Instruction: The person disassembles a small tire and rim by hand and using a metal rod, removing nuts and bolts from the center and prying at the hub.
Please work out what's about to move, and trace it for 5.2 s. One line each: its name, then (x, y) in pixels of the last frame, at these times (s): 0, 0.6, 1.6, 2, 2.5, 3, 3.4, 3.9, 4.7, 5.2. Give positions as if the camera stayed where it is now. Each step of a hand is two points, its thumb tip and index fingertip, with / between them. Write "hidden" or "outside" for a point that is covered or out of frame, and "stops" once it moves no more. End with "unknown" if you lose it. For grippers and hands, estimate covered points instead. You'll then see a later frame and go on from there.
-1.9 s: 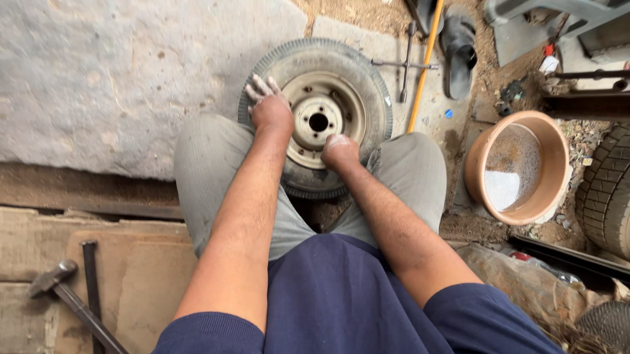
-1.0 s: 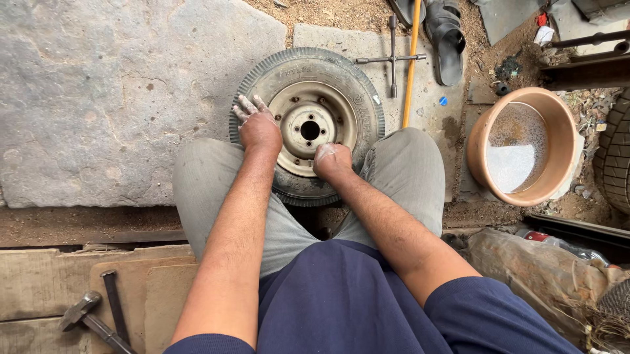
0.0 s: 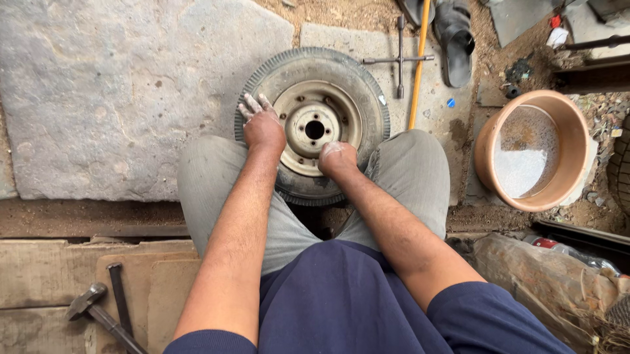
metal cross lug wrench: (401, 59) (401, 59) (401, 59) (401, 59) (401, 59) (413, 34) (417, 1) (356, 80) (338, 85) (337, 84)
left hand: (268, 126)/(256, 92) (272, 126)/(257, 93) (266, 123)/(258, 92) (272, 124)/(258, 92) (281, 70)/(258, 48) (284, 46)/(256, 18) (285, 68)/(260, 46) (250, 78)/(239, 64) (205, 288)/(196, 293) (143, 291)/(121, 297)
right hand: (325, 155)/(329, 161) (323, 154)/(328, 158) (323, 157)/(329, 157) (324, 148)/(325, 159) (385, 40)/(390, 38) (406, 11)/(408, 8) outside (348, 77)/(343, 66) (339, 84)/(330, 83) (333, 85)/(343, 62)

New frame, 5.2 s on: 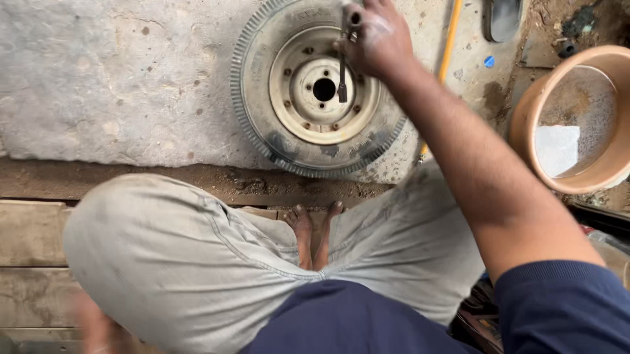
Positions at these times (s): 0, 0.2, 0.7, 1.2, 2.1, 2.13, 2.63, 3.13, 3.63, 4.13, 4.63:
metal cross lug wrench: (344, 44) (348, 53) (352, 58) (329, 71) (338, 141) (338, 141) (343, 57) (353, 46) (346, 50) (354, 54) (340, 52)
left hand: (130, 265)/(110, 270) (80, 246)/(33, 252) (331, 173)/(329, 138) (325, 157)/(325, 136) (324, 213)/(316, 184) (321, 208)/(315, 181) (333, 29)/(329, 35) (383, 35)/(379, 34) (374, 31)/(373, 30) (370, 25)/(364, 31) (363, 35)/(354, 43)
right hand: (338, 45)/(351, 16) (346, 63)/(341, 39) (362, 78)/(364, 54) (332, 77)/(329, 20) (374, 179)/(387, 149) (375, 175)/(388, 144) (354, 72)/(337, 13) (385, 40)/(366, 25) (344, 70)/(351, 34) (346, 60)/(360, 43) (355, 44)/(345, 3)

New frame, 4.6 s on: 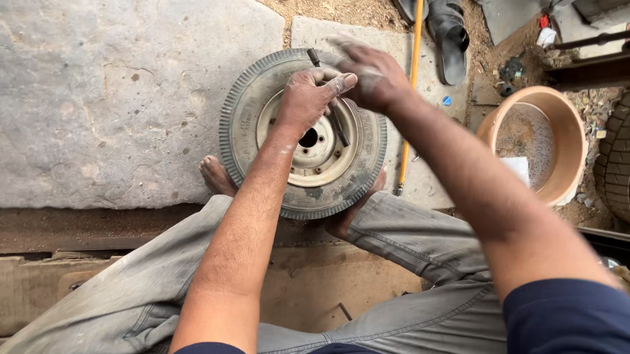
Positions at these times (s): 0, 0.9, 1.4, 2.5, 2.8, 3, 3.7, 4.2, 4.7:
metal cross lug wrench: (329, 98) (338, 100) (339, 85) (335, 92) (335, 103) (338, 107) (327, 111) (335, 114) (304, 176)
left hand: (349, 85)/(341, 91) (349, 75)/(343, 75) (365, 66)/(347, 65) (327, 80)/(333, 118) (326, 102)/(329, 126) (319, 108)/(322, 119) (290, 91)/(300, 102) (300, 98)/(298, 113) (290, 137)/(279, 146)
right hand: (339, 92)/(329, 61) (335, 96)/(341, 83) (339, 88)/(337, 62) (333, 100)/(342, 65) (334, 112)/(348, 83) (334, 118)/(350, 89) (324, 123)/(347, 96) (328, 112)/(330, 107) (289, 181)/(289, 174)

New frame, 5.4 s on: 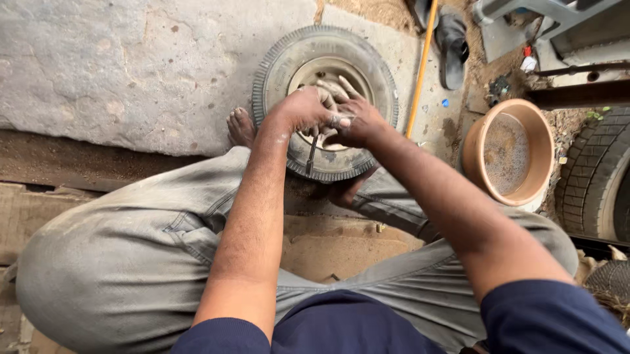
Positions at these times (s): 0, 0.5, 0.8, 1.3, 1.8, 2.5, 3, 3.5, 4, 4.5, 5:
metal cross lug wrench: (318, 131) (323, 131) (317, 127) (318, 121) (315, 129) (306, 128) (314, 128) (320, 125) (308, 126) (308, 123) (317, 130)
left hand: (345, 124)/(331, 120) (343, 130)/(327, 127) (341, 140)/(343, 126) (345, 127)/(328, 125) (296, 113)/(294, 137) (325, 75)/(317, 75) (280, 114)/(284, 133) (299, 114)/(298, 142) (296, 92)/(296, 96) (286, 113)/(283, 135) (293, 92)/(292, 113)
right hand: (322, 141)/(315, 111) (324, 134)/(323, 104) (307, 148)/(312, 141) (319, 134)/(310, 121) (323, 132)/(323, 99) (287, 153)/(299, 150) (314, 139)/(332, 135) (321, 134)/(316, 95) (294, 147)/(304, 159) (308, 133)/(322, 120) (329, 115)/(308, 79)

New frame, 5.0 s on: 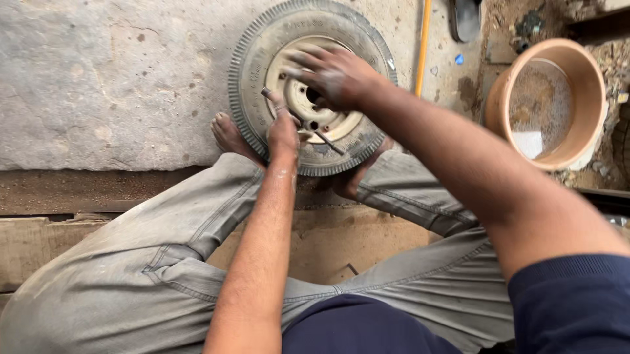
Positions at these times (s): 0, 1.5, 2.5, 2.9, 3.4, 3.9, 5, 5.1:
metal cross lug wrench: (308, 126) (303, 133) (309, 127) (299, 93) (282, 91) stops
left hand: (272, 92)/(280, 110) (260, 116)/(258, 121) (283, 109)/(271, 116) (242, 67)/(240, 83) (286, 75)/(286, 77) (297, 80)/(289, 78) (294, 81)/(289, 83) (296, 83)/(291, 84)
right hand: (317, 110)/(286, 74) (307, 139)/(330, 123) (294, 134)/(304, 124) (291, 93)/(292, 92) (289, 97)/(297, 94) (271, 92)/(283, 94) (272, 111)/(291, 94) (276, 110)/(295, 100)

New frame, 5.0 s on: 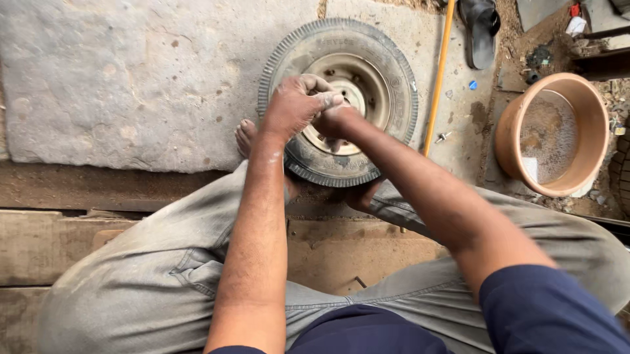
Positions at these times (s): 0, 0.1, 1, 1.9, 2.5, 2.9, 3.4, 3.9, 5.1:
metal cross lug wrench: (320, 108) (317, 108) (313, 100) (313, 114) (306, 107) (309, 107) (308, 106) (306, 106) (319, 74)
left hand: (337, 97)/(330, 98) (338, 98)/(332, 99) (338, 97)/(325, 100) (332, 94)/(315, 97) (281, 99)/(294, 129) (269, 97)/(266, 108) (246, 80)/(257, 97) (249, 56)/(256, 74) (310, 88)/(294, 69)
right hand: (304, 123)/(320, 108) (308, 122)/(323, 114) (307, 122)/(308, 95) (316, 115)/(313, 95) (303, 121)/(314, 87) (305, 122)/(328, 98) (301, 123)/(322, 102) (292, 119)/(329, 116) (315, 78)/(311, 70)

